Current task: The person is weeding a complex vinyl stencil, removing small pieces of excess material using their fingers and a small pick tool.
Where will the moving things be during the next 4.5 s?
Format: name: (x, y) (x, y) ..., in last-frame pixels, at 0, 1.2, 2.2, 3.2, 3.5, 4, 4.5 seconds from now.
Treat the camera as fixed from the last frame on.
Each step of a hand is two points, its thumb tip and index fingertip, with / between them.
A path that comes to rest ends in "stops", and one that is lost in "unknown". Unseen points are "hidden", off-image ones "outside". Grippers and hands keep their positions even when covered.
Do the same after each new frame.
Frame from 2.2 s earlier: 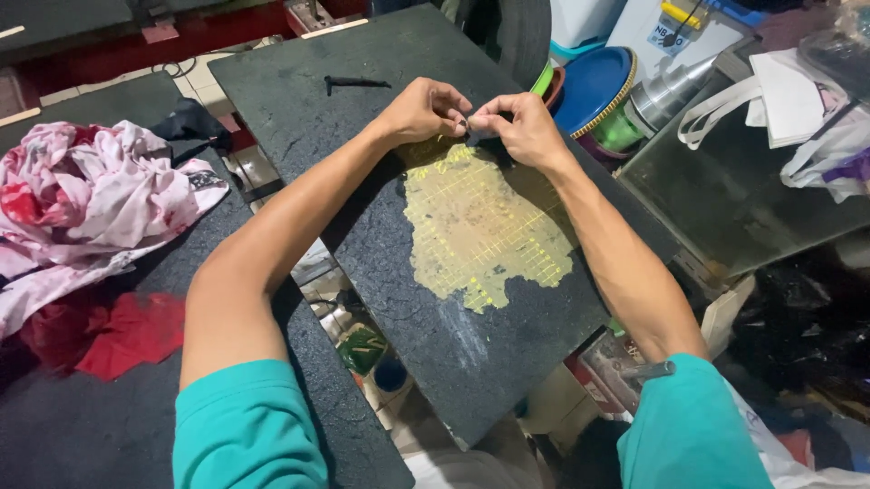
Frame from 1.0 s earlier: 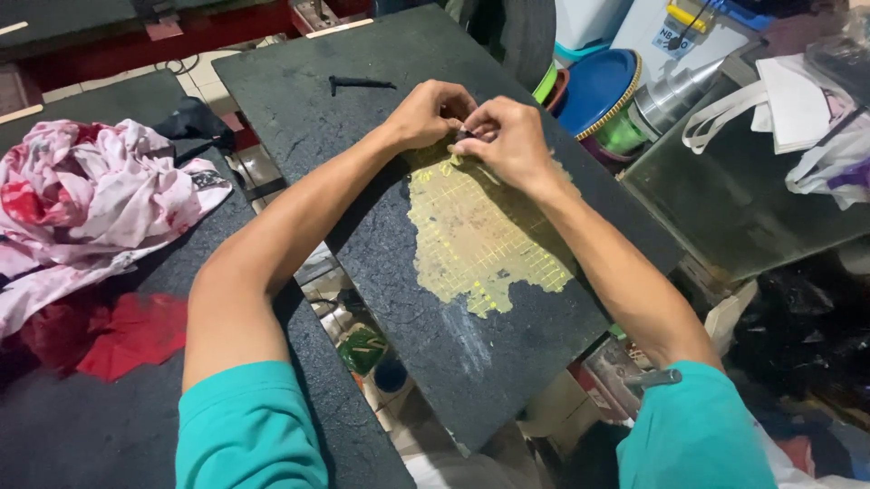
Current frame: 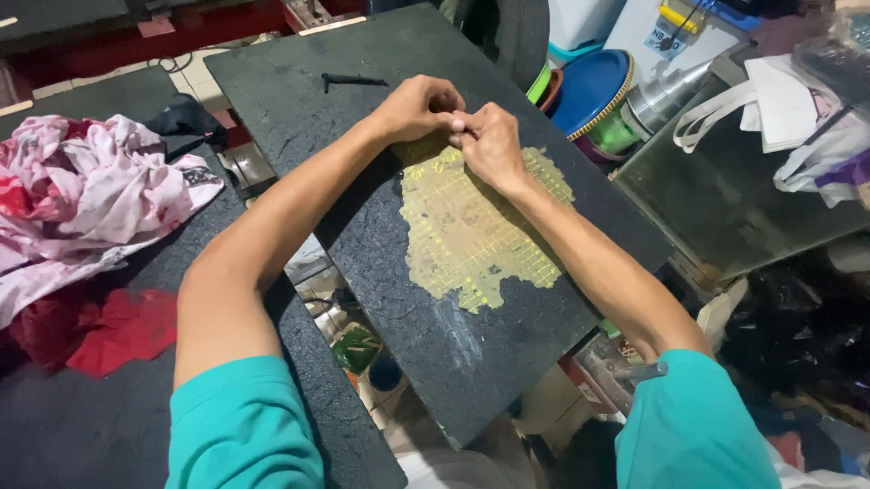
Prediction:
small black wad of peeled material: hidden (448, 121) (463, 124) hidden hidden hidden (467, 130)
left hand: (465, 122)/(461, 115) (433, 98)/(439, 98) (447, 125)/(453, 126) (465, 125)/(482, 118) (470, 130)/(482, 112) (473, 131)/(481, 117) (467, 143)/(476, 107)
right hand: (455, 129)/(451, 131) (450, 127)/(454, 124) (457, 130)/(459, 123) (464, 127)/(465, 121) (461, 124)/(479, 132) (467, 134)/(474, 125) (480, 95)/(476, 115)

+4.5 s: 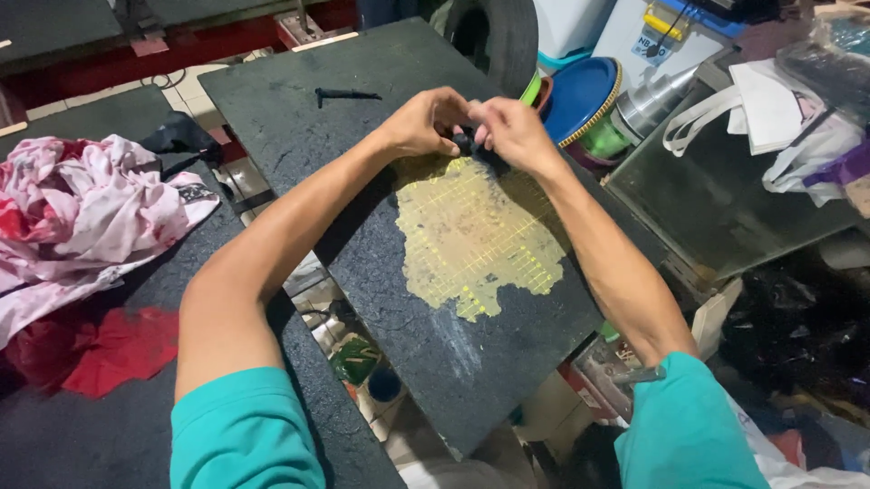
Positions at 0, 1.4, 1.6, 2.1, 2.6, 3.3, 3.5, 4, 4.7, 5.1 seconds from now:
left hand: (462, 152)/(470, 117) (437, 136)/(439, 139) (448, 131)/(441, 126) (445, 124)/(440, 127) (448, 126)/(449, 133) (457, 135)/(456, 136) (458, 135)/(457, 136) (452, 132)/(455, 136) stops
right hand: (474, 105)/(470, 125) (455, 137)/(457, 135) (456, 135)/(462, 134) (462, 133)/(469, 132) (463, 138)/(471, 130) (472, 138)/(485, 134) (473, 139)/(486, 135) (452, 136)/(471, 142) (462, 141)/(475, 153) (466, 144)/(492, 153)

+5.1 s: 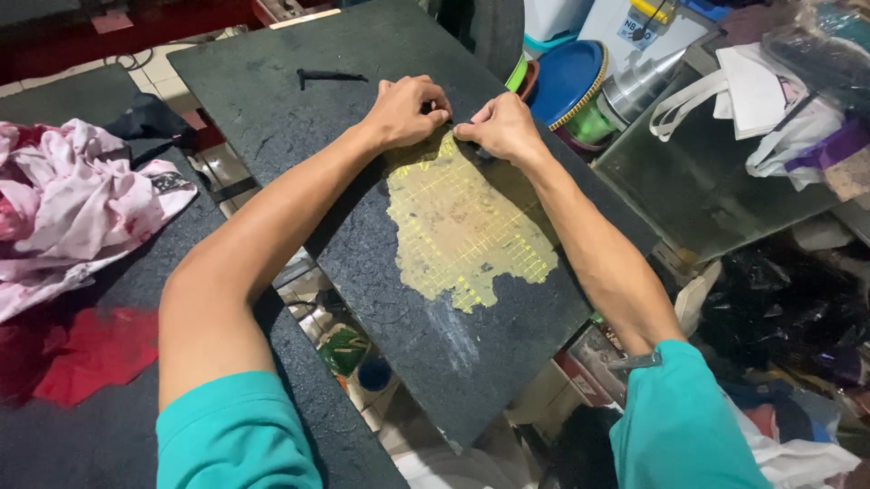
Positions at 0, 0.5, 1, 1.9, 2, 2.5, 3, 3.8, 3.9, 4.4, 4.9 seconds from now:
small black wad of peeled material: (450, 124) (450, 122) (451, 121) (468, 126) (471, 132) (472, 139) (478, 140) (470, 123) stops
left hand: (445, 112)/(444, 119) (445, 112)/(444, 117) (446, 112)/(444, 118) (457, 131)/(468, 118) (458, 131)/(460, 133) (469, 138)/(466, 143) (478, 129)/(470, 134) (480, 95)/(477, 101) (481, 104)/(479, 110) (474, 140)/(478, 125) (478, 122)/(471, 119)
right hand: (457, 131)/(484, 140) (456, 125)/(479, 124) (459, 123)/(484, 122) (472, 111)/(509, 99) (469, 117)/(504, 80) (509, 82)/(505, 78) (484, 141)/(483, 136) (469, 129)/(484, 148) (472, 130)/(486, 144) (479, 129)/(484, 137) (482, 120)/(489, 125)

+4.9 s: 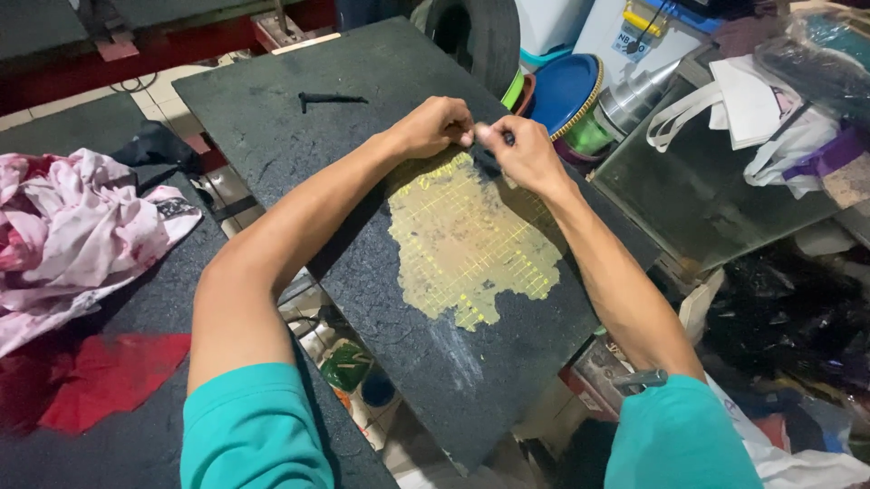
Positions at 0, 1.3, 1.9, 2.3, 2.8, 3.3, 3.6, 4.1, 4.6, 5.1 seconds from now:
small black wad of peeled material: (474, 144) hidden hidden (477, 150) (472, 138) (458, 136) (455, 138) (463, 136) (464, 139) (454, 130)
left hand: (477, 139)/(469, 136) (477, 155)/(475, 145) (478, 145)/(471, 137) (480, 141)/(468, 138) (480, 117)/(479, 112) (462, 118)/(460, 121) (444, 148)/(440, 137) (448, 145)/(438, 130) (448, 142)/(444, 126) (446, 136)/(440, 121)
right hand: (480, 138)/(487, 143) (483, 143)/(489, 151) (481, 139)/(483, 140) (504, 121)/(490, 108) (462, 147)/(478, 139) (466, 143)/(474, 137) (476, 134)/(480, 132) (461, 151)/(459, 121) (453, 152)/(455, 132) (453, 131)/(452, 112)

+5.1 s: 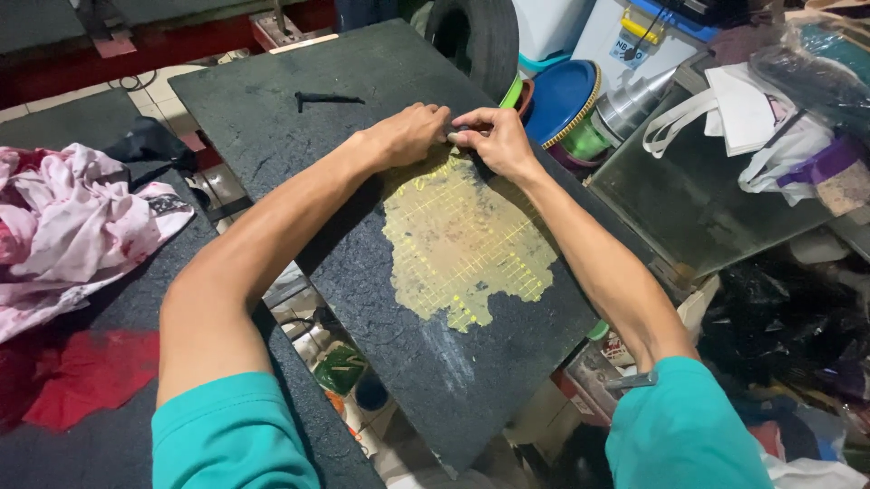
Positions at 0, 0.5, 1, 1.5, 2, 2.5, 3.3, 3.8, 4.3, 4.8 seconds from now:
small black wad of peeled material: (453, 134) (446, 149) (451, 142) (443, 141) (442, 138) (433, 133) (423, 126) stops
left hand: (444, 141)/(439, 126) (448, 152)/(432, 144) (436, 141)/(436, 125) (443, 131)/(435, 129) (436, 92)/(429, 99) (428, 88)/(428, 93) stops
right hand: (452, 136)/(450, 117) (468, 105)/(462, 99) (455, 135)/(455, 112) (436, 155)/(444, 136) (441, 139)/(445, 130) (434, 137)/(434, 135) (430, 131)/(437, 127) (425, 135)/(430, 119) (433, 129)/(437, 129) (439, 138)/(432, 132)

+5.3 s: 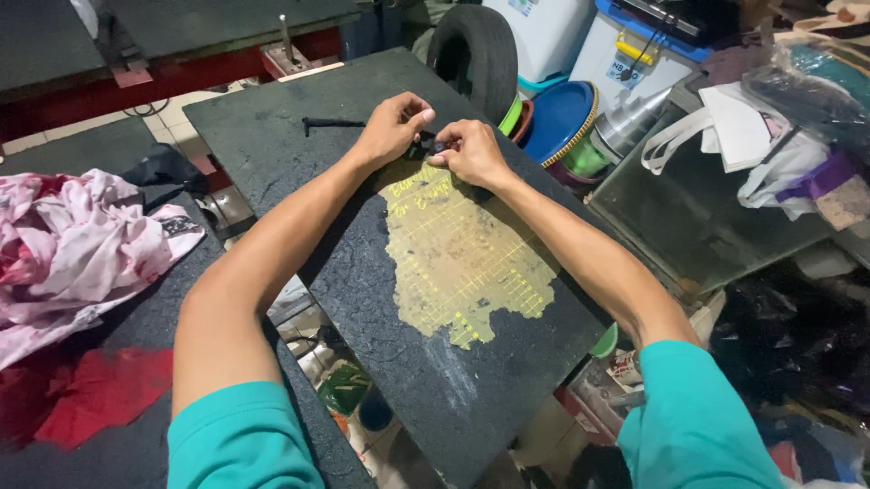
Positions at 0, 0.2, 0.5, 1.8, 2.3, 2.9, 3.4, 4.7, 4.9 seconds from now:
small black wad of peeled material: (428, 144) (425, 140) (424, 138) (419, 132) (441, 106) (458, 93) (465, 91) hidden hidden
left hand: (433, 112)/(430, 112) (433, 110)/(430, 110) (431, 110)/(429, 110) (424, 94)/(425, 101) (442, 77)/(442, 87) (450, 79)/(452, 82) (458, 79)/(457, 76) (386, 229)/(394, 220) (399, 225)/(394, 228)
right hand: (430, 160)/(433, 143) (431, 163)/(432, 142) (436, 155)/(426, 140) (441, 112)/(441, 100) (436, 115)/(440, 99) (451, 101)/(465, 79) (450, 102)/(464, 80) outside outside

